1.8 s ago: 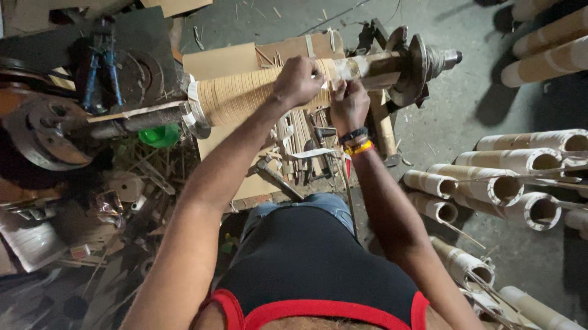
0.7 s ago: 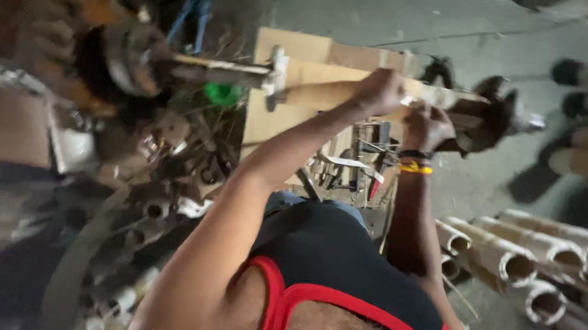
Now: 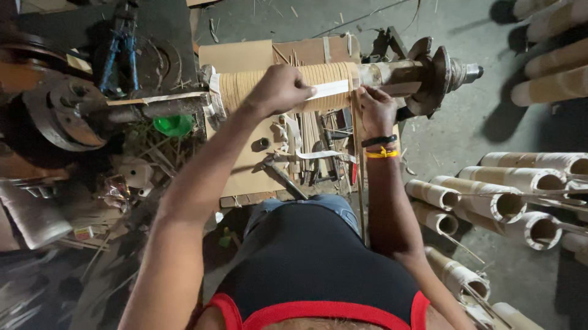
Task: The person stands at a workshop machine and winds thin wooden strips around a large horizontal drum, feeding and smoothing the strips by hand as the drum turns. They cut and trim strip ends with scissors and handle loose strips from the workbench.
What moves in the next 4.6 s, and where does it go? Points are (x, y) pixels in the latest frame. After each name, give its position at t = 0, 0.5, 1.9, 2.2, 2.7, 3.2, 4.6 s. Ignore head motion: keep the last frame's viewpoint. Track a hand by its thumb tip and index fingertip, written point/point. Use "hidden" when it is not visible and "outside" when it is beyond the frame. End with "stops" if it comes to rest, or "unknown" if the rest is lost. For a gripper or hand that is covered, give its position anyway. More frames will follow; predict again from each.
white cloth tape: (327, 90) (292, 105) outside (467, 116) (403, 81) (402, 82) (330, 116)
bundle of long thin tan strips: (359, 165) (357, 182) hidden hidden (352, 129) (358, 151) (362, 151)
left hand: (311, 93)/(299, 100) (261, 118)/(247, 115) outside/(577, 327) (417, 83)/(426, 69) (359, 71)/(357, 64) (359, 79)/(359, 70) (367, 80)/(366, 70)
right hand: (361, 89)/(359, 88) (355, 84)/(353, 83) (347, 80)/(349, 78) (362, 70)/(360, 73) (367, 68)/(361, 83) (387, 77)/(372, 87) (370, 104)/(338, 119)

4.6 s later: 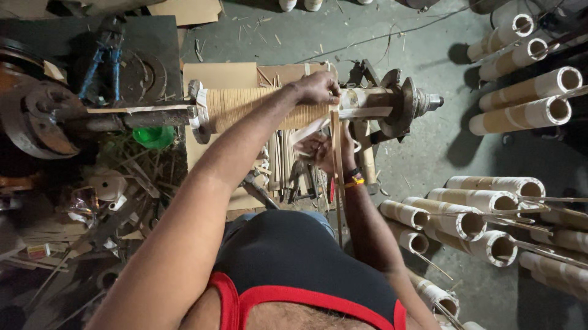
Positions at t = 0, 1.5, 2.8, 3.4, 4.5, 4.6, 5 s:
white cloth tape: (308, 136) (317, 153) (307, 122) (297, 131) (295, 145) (303, 144) (353, 147)
bundle of long thin tan strips: (337, 170) (340, 168) (340, 174) (338, 174) (331, 180) (330, 179) (331, 161)
left hand: (342, 104)/(341, 95) (322, 88)/(318, 98) (295, 126)/(284, 136) (282, 144)/(278, 154) (274, 166)/(272, 174) (286, 169)/(284, 179) (372, 188)/(361, 190)
right hand: (344, 126)/(315, 139) (339, 106)/(335, 115) (349, 103)/(344, 118) (343, 109)/(340, 119) (330, 114)/(329, 114) (332, 116)/(330, 115) (318, 130)/(328, 124)

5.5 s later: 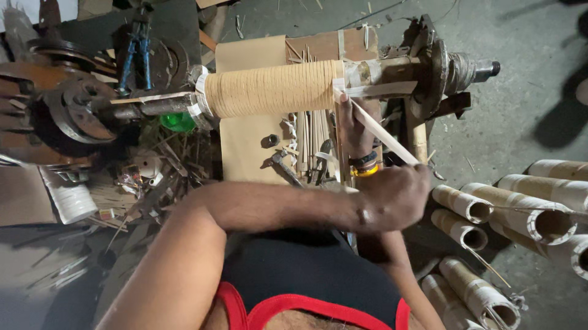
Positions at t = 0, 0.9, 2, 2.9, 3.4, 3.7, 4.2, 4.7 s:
white cloth tape: (384, 136) (357, 195) (310, 149) (300, 166) (312, 170) (354, 162) (383, 162) (365, 213)
bundle of long thin tan strips: (343, 156) (344, 162) (349, 176) (350, 176) (350, 175) (345, 159) (343, 162) (348, 172)
left hand: (419, 189)/(414, 186) (336, 112)/(336, 122) (290, 170)/(286, 180) (280, 195)/(275, 205) (305, 206)/(298, 213) (381, 214)/(370, 215) (432, 227)/(420, 220) (343, 135)/(342, 135)
right hand: (344, 105)/(348, 97) (321, 138)/(320, 150) (351, 113)/(347, 115) (347, 121)/(347, 122) (347, 122)/(348, 116) (339, 129)/(343, 116) (345, 127)/(341, 126) (332, 149)/(322, 159)

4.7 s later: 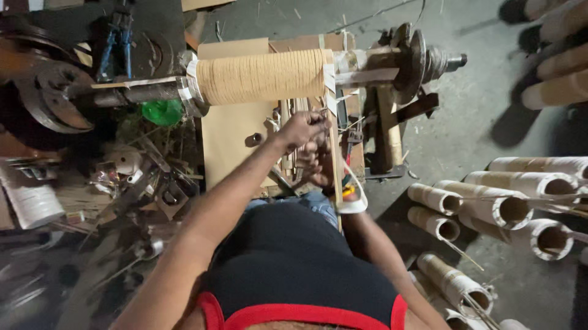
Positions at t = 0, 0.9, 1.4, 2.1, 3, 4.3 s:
white cloth tape: (354, 197) (309, 141) (315, 140) (335, 129) (367, 162) (318, 213)
bundle of long thin tan strips: (335, 160) (338, 165) (349, 157) (359, 157) (337, 168) (349, 241)
left hand: (330, 124)/(328, 126) (297, 153)/(296, 162) (308, 156)/(303, 163) (362, 184)/(353, 184) (333, 122)/(330, 122) (341, 149)/(350, 146)
right hand: (321, 136)/(312, 145) (341, 144)/(335, 146) (352, 141)/(342, 141) (343, 141)/(345, 132) (379, 158)/(370, 155) (318, 302)/(313, 305)

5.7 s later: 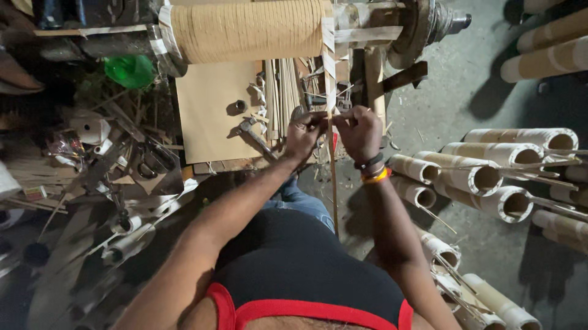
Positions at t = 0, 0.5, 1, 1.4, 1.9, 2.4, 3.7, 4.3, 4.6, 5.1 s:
white cloth tape: (330, 96) (329, 98) (327, 90) (327, 92) (314, 137) (320, 152) (332, 188) (330, 178) (330, 108) (327, 133)
bundle of long thin tan strips: (333, 160) (332, 165) (331, 161) (330, 162) (334, 164) (330, 171) (329, 185) (332, 179) (335, 174) (333, 180)
left hand: (325, 123)/(326, 115) (323, 124)/(324, 117) (321, 119)/(324, 114) (321, 119)/(323, 115) (311, 156)/(303, 163) (320, 185)/(312, 192) (327, 142)/(318, 147) (329, 139)/(324, 144) (329, 137)/(323, 144) (322, 149)/(313, 155)
right hand: (335, 119)/(342, 119) (317, 141)/(325, 132) (293, 192)/(293, 186) (334, 113)/(327, 112) (334, 121)/(333, 114) (333, 135)/(334, 123) (332, 171)/(314, 166) (361, 129)/(353, 128) (331, 116)/(333, 118) (337, 132)/(335, 128)

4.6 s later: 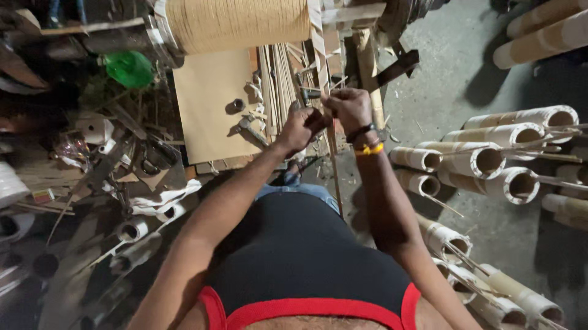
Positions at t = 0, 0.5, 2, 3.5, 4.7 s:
white cloth tape: (324, 92) (323, 116) (341, 193) (321, 144) (344, 152)
bundle of long thin tan strips: (334, 156) (333, 161) (326, 174) (338, 185) (329, 166)
left hand: (325, 122)/(320, 128) (319, 132)/(311, 140) (336, 137)/(322, 122) (322, 155)/(314, 157) (374, 182)/(371, 176)
right hand: (325, 99)/(328, 102) (332, 113)/(330, 110) (307, 151)/(309, 153) (337, 137)/(335, 136) (336, 157)/(328, 150)

